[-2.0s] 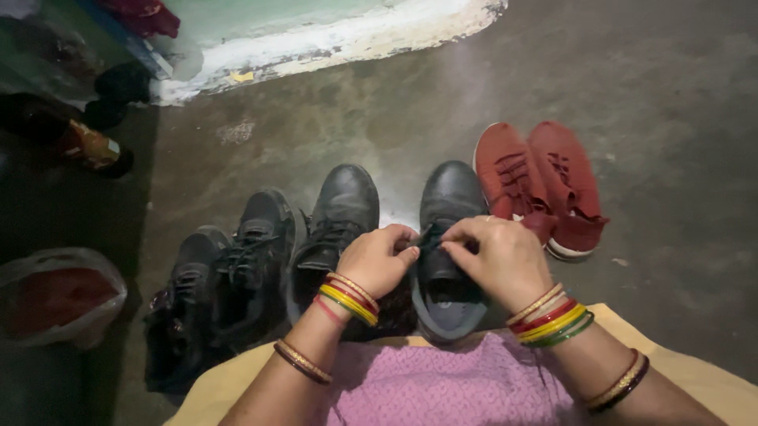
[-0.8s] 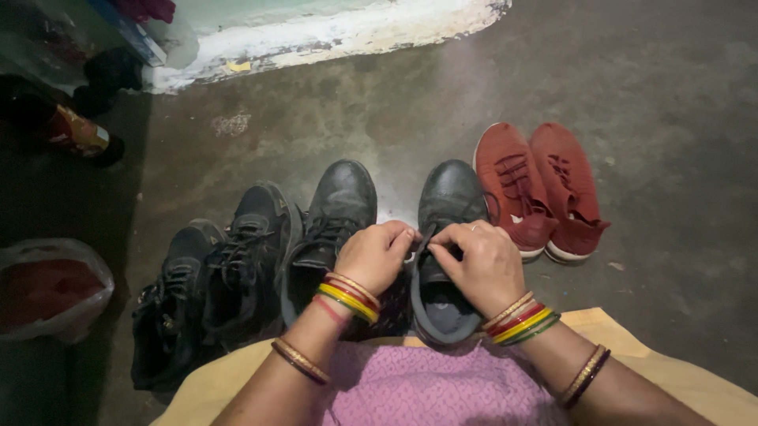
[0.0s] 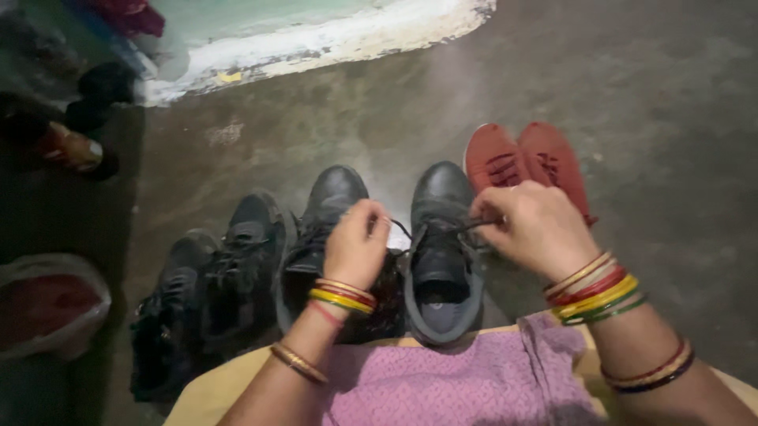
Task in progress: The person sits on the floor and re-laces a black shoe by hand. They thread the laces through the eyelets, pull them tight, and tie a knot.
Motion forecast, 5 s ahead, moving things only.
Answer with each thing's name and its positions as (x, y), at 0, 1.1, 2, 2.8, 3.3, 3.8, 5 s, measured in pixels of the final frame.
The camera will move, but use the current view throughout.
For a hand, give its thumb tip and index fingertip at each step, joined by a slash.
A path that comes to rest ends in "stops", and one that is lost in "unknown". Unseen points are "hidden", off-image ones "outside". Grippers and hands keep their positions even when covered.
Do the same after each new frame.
black shoelace: (441, 227) (449, 226) (475, 210) (459, 220) (452, 220) (446, 219) (436, 234)
left hand: (383, 215)/(381, 216) (402, 209)/(408, 198) (424, 200)/(429, 189) (443, 230)/(441, 216) (448, 233)/(443, 223) (411, 262)/(417, 237) (413, 255)/(410, 220)
right hand: (479, 231)/(480, 217) (477, 237)/(463, 230) (418, 305)/(429, 276) (423, 264)/(421, 261) (442, 262)/(421, 247) (551, 145)/(514, 147) (457, 257)/(460, 221)

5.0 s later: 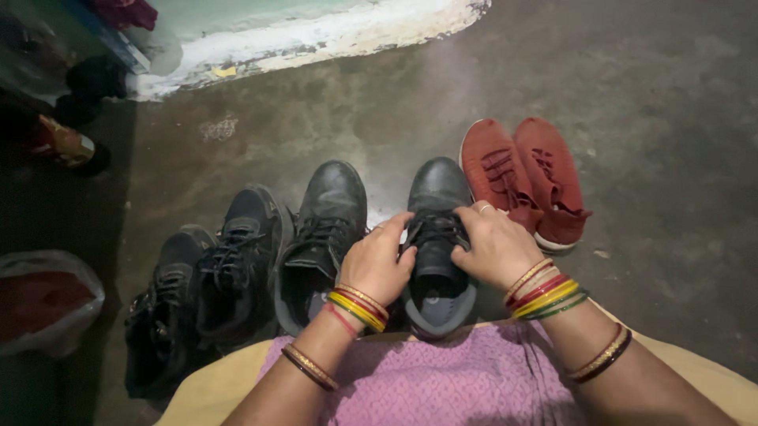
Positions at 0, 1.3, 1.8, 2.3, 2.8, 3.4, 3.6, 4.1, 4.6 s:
black shoelace: (436, 227) (441, 234) (440, 231) (434, 230) (434, 222) (446, 210) (451, 204) (444, 205) (451, 207)
left hand: (413, 248)/(410, 213) (421, 253)/(423, 220) (422, 239)/(425, 224) (421, 245)/(403, 240) (423, 242)/(407, 236) (417, 210)/(406, 222) (431, 207)/(439, 220) (393, 173)/(430, 189) (441, 223)/(444, 208)
right hand: (456, 250)/(459, 214) (452, 247)/(453, 224) (448, 240)/(451, 228) (453, 232)/(455, 219) (449, 235)/(453, 212) (510, 173)/(498, 153) (494, 185)/(481, 168) (485, 188)/(471, 170) (484, 195)/(471, 182)

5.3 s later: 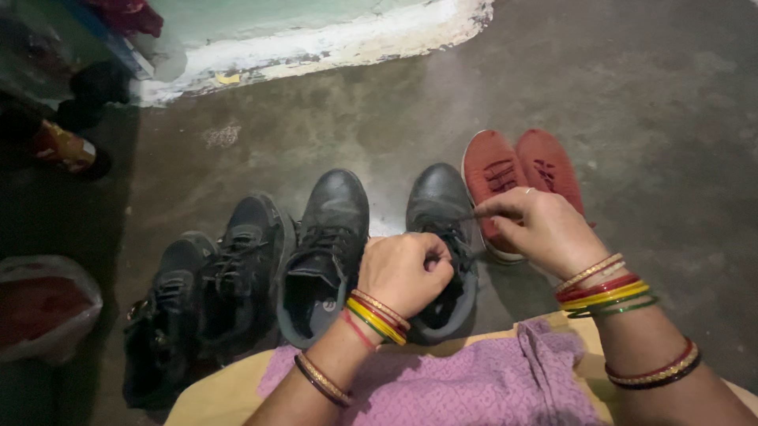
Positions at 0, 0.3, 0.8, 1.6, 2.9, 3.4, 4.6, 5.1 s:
black shoelace: (445, 227) (446, 229) (450, 234) (439, 223) (439, 228) (461, 231) (457, 219) (456, 232)
left hand: (449, 262)/(444, 263) (455, 261)/(448, 254) (464, 261)/(461, 251) (425, 215)/(422, 212) (378, 182)/(380, 185) (456, 235)/(457, 228) (433, 247)/(439, 243) (461, 233)/(450, 232)
right hand: (497, 224)/(485, 208) (494, 240)/(484, 227) (483, 261)/(487, 251) (520, 182)/(502, 166) (526, 197)/(503, 181) (520, 200)/(501, 179) (542, 172)/(534, 154) (503, 225)/(499, 213)

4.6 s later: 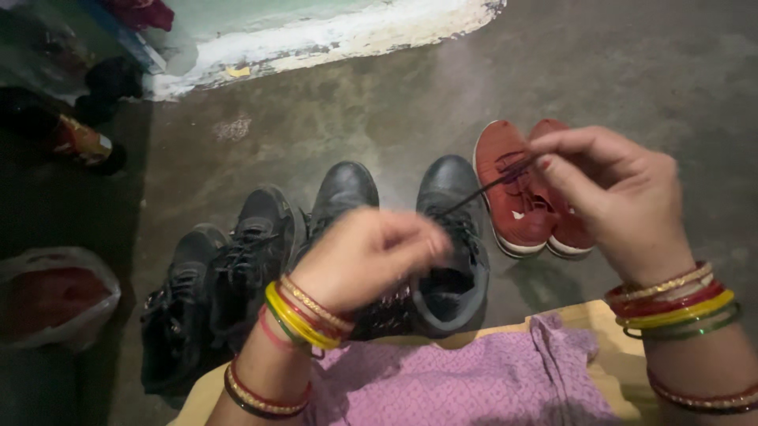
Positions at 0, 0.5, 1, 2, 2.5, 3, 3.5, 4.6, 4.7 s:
black shoelace: (457, 211) (458, 225) (448, 223) (444, 224) (444, 221) (447, 222) (453, 221) (461, 232) (459, 231)
left hand: (433, 240)/(440, 236) (462, 226)/(451, 224) (457, 252)/(454, 244) (458, 254)/(446, 253) (458, 251)/(448, 252) (462, 247)/(454, 246) (464, 251)/(464, 240) (440, 229)/(448, 203) (429, 232)/(420, 198)
right hand: (545, 162)/(536, 142) (506, 216)/(502, 205) (489, 244)/(484, 239) (480, 249)/(482, 245) (481, 247)/(478, 243) (481, 248)/(480, 241) (500, 217)/(500, 217) (498, 253)/(498, 247) (505, 245)/(508, 242)

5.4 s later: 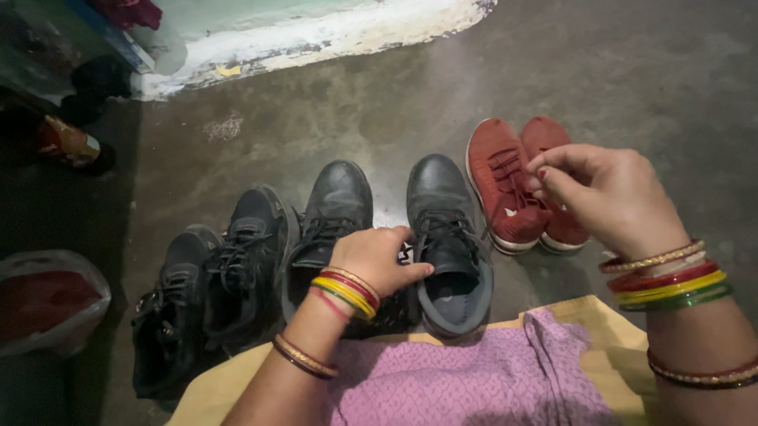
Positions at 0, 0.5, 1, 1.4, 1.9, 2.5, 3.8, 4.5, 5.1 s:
left hand: (428, 271)/(409, 242) (406, 256)/(408, 244) (408, 206)/(391, 226) (422, 196)/(435, 214) (430, 214)/(434, 193) (445, 254)/(443, 209) (435, 287)/(422, 218) (428, 273)/(416, 200) (440, 277)/(420, 203)
right hand: (548, 173)/(539, 169) (490, 258)/(487, 244) (510, 204)/(506, 201) (470, 248)/(472, 247) (467, 237)/(461, 223) (464, 229)/(460, 207) (447, 229)/(432, 205) (442, 276)/(425, 227) (481, 250)/(471, 210)

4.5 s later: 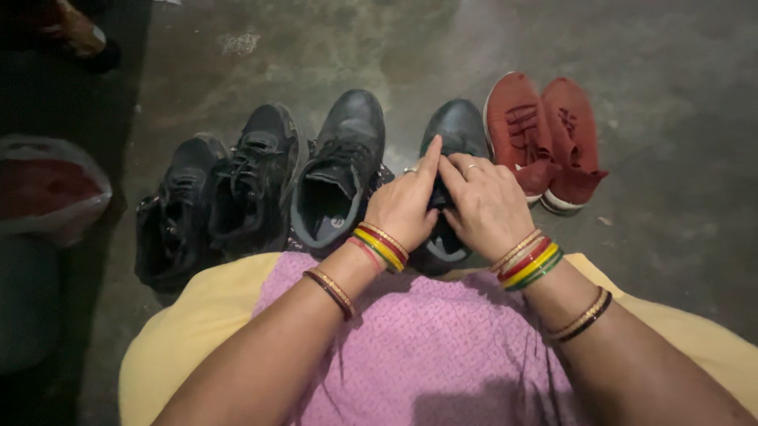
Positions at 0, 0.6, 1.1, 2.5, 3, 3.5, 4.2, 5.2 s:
black shoelace: (453, 162) (457, 163) (457, 163) (459, 175) (459, 179) (463, 179) (468, 184) (469, 184)
left hand: (431, 208)/(433, 133) (443, 211)/(437, 136) (421, 204)/(427, 146) (445, 187)/(442, 159) (436, 197)/(419, 189) (458, 183)/(459, 194) (449, 164)/(458, 164) (464, 191)/(474, 177)
right hand: (446, 210)/(439, 159) (491, 185)/(489, 146) (472, 199)/(481, 157) (477, 198)/(480, 192) (495, 212)/(493, 200) (514, 182)/(506, 199) (493, 216)/(500, 208) (496, 177)/(479, 173)

